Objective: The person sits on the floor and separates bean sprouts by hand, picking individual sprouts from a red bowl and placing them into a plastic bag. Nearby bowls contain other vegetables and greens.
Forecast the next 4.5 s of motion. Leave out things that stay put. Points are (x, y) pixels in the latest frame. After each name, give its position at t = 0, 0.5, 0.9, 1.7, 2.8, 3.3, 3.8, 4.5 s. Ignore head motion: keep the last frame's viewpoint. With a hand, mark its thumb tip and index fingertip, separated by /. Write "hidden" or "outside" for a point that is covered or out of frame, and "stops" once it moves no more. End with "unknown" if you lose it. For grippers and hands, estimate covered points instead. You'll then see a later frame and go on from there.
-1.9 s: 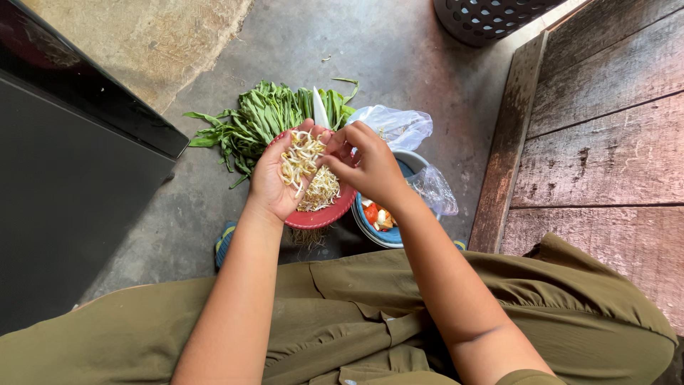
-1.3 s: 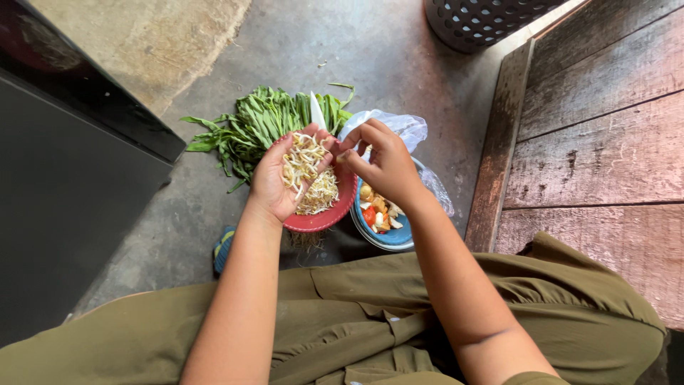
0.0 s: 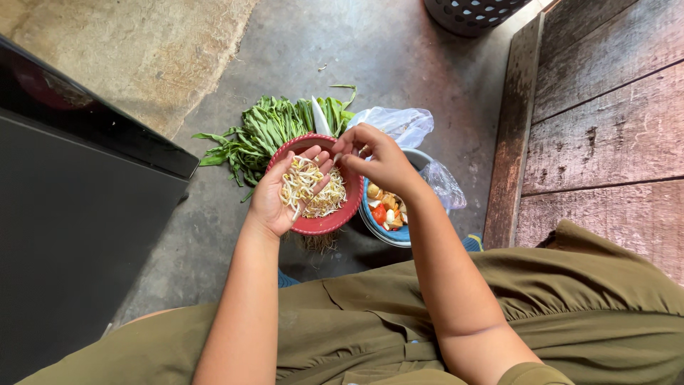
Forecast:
handful of bean sprouts: (300, 182) (303, 184) (309, 192) (309, 197) (301, 191) stops
left hand: (289, 154)/(316, 150) (292, 156)/(322, 155) (304, 160)/(324, 162) (301, 158)/(325, 163) (290, 154)/(326, 160) stops
right hand: (345, 159)/(339, 149) (333, 148)/(333, 144) (318, 175)/(322, 165) (316, 170)/(323, 166) (321, 165)/(322, 162) (332, 155)/(333, 152) (333, 157)/(341, 152) (329, 173)/(330, 161)

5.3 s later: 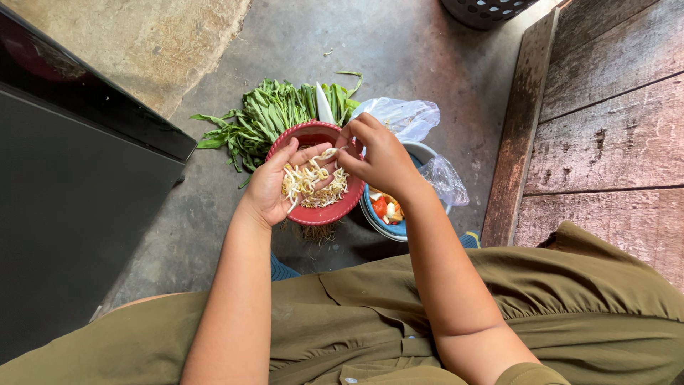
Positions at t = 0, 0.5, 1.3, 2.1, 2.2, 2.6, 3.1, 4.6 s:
handful of bean sprouts: (303, 181) (304, 182) (303, 182) (297, 173) (297, 171) (293, 164) (295, 164) (325, 164)
left hand: (291, 139)/(327, 147) (308, 152)/(327, 147) (294, 140)/(331, 149) (272, 132)/(317, 133) (272, 133)/(318, 135) (259, 131)/(306, 126) (259, 128)/(316, 124) (293, 126)/(341, 122)
right hand: (341, 155)/(343, 147) (342, 146)/(345, 142) (333, 149)/(334, 142) (327, 163)/(328, 153) (326, 156)/(331, 150) (338, 160)/(339, 146) (327, 167)/(327, 158) (386, 122)/(385, 118)

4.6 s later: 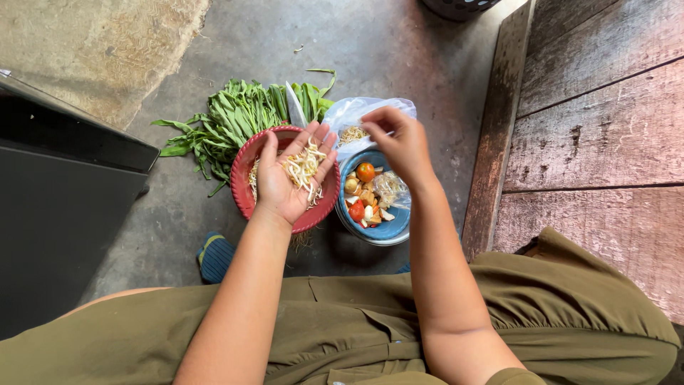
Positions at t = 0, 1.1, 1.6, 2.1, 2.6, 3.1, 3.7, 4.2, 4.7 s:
handful of bean sprouts: (302, 168) (259, 152) (278, 154) (278, 155) (281, 156) (285, 158) (261, 150) (279, 156) (282, 156)
left hand: (267, 130)/(318, 124) (195, 138)/(248, 100) (209, 141)/(269, 102) (212, 141)/(272, 104) (219, 138)/(274, 107) (231, 135)/(282, 110) (202, 134)/(251, 104) (219, 131)/(278, 105) (219, 132)/(281, 105)
right hand: (364, 124)/(362, 120) (306, 168)/(309, 160) (286, 167)/(293, 156) (286, 171)/(289, 160) (296, 164)/(300, 153) (302, 153)/(304, 144) (316, 145)/(316, 140) (301, 162)/(298, 150) (306, 176)/(302, 164)

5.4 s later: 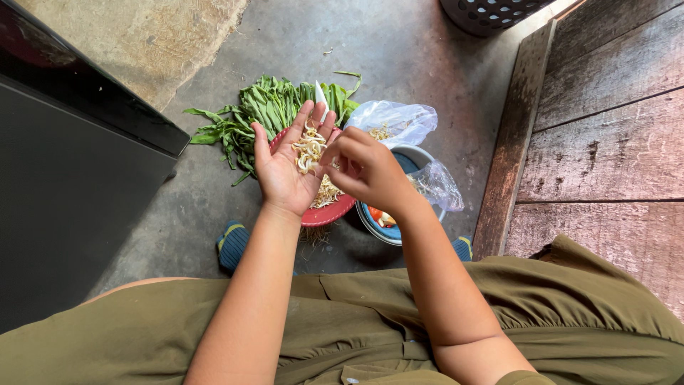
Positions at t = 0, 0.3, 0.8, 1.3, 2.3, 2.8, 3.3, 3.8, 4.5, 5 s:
handful of bean sprouts: (310, 150) (313, 151) (305, 148) (314, 153) (331, 160) (324, 157) (317, 156) (311, 153) stops
left hand: (251, 123)/(311, 102) (254, 124)/(315, 104) (246, 120)/(309, 100) (258, 120)/(323, 105) (279, 122)/(343, 117) (264, 122)/(337, 111) (255, 120)/(330, 109) (247, 120)/(321, 106) (253, 120)/(328, 109) (250, 120)/(323, 107)
right hand: (330, 172)/(330, 164) (342, 148)/(342, 144) (337, 164)/(335, 153) (330, 159)/(332, 151) (392, 121)/(392, 117) (342, 155)/(351, 147) (355, 132)/(350, 132) (362, 152)/(367, 144) (353, 139)/(351, 137) (346, 159)/(350, 151)

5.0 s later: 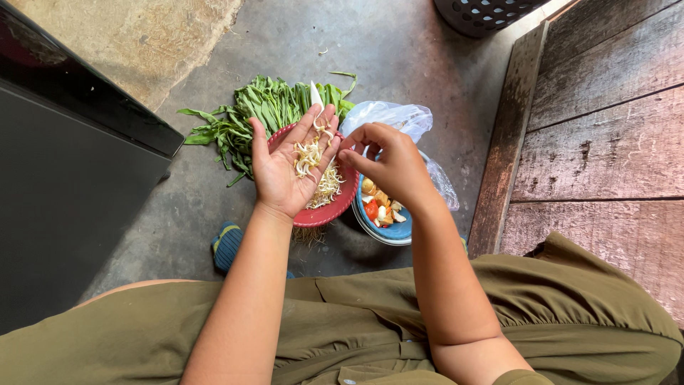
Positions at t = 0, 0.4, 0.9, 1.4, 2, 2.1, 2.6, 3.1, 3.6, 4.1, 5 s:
handful of bean sprouts: (309, 154) (315, 159) (321, 154) (320, 150) (328, 145) (328, 147) (304, 146) (312, 147) (316, 147) (309, 144) (319, 149)
left hand: (247, 118)/(320, 105) (257, 120)/(332, 111) (263, 118)/(336, 113) (253, 120)/(326, 109) (327, 144)/(331, 117) (327, 144)/(332, 119) (263, 116)/(310, 105) (251, 117)/(322, 101) (252, 117)/(328, 106) (243, 115)/(317, 100) (254, 117)/(332, 108)
right hand: (344, 158)/(348, 149) (324, 165)/(334, 151) (342, 150)/(343, 136) (349, 147)/(347, 137) (353, 136)/(351, 126) (351, 138)/(349, 126) (360, 136)/(354, 127) (324, 167)/(323, 150) (331, 153)/(338, 147) (354, 159)/(346, 151) (333, 163)/(340, 154)

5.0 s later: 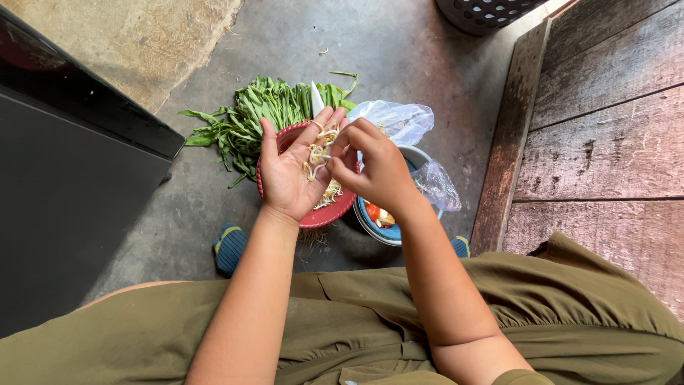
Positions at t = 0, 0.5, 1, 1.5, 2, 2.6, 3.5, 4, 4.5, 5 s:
handful of bean sprouts: (320, 150) (315, 143) (319, 140) (321, 142) (321, 143) (320, 142) (305, 136) (320, 149) (311, 143) (324, 150)
left hand: (255, 118)/(333, 109) (248, 119)/(325, 101) (249, 119)/(325, 102) (252, 118)/(329, 105) (251, 116)/(327, 102) (250, 116)/(325, 101) (236, 117)/(308, 97) (250, 120)/(329, 109) (241, 119)/(318, 104) (259, 118)/(337, 110)
right hand: (334, 164)/(341, 155) (317, 184)/(311, 172) (319, 182)/(319, 169) (325, 158)/(334, 150) (342, 140)/(338, 142) (343, 142)/(337, 144) (351, 151)/(352, 146) (333, 152)/(336, 139) (351, 164)/(347, 152) (333, 152)/(344, 142)

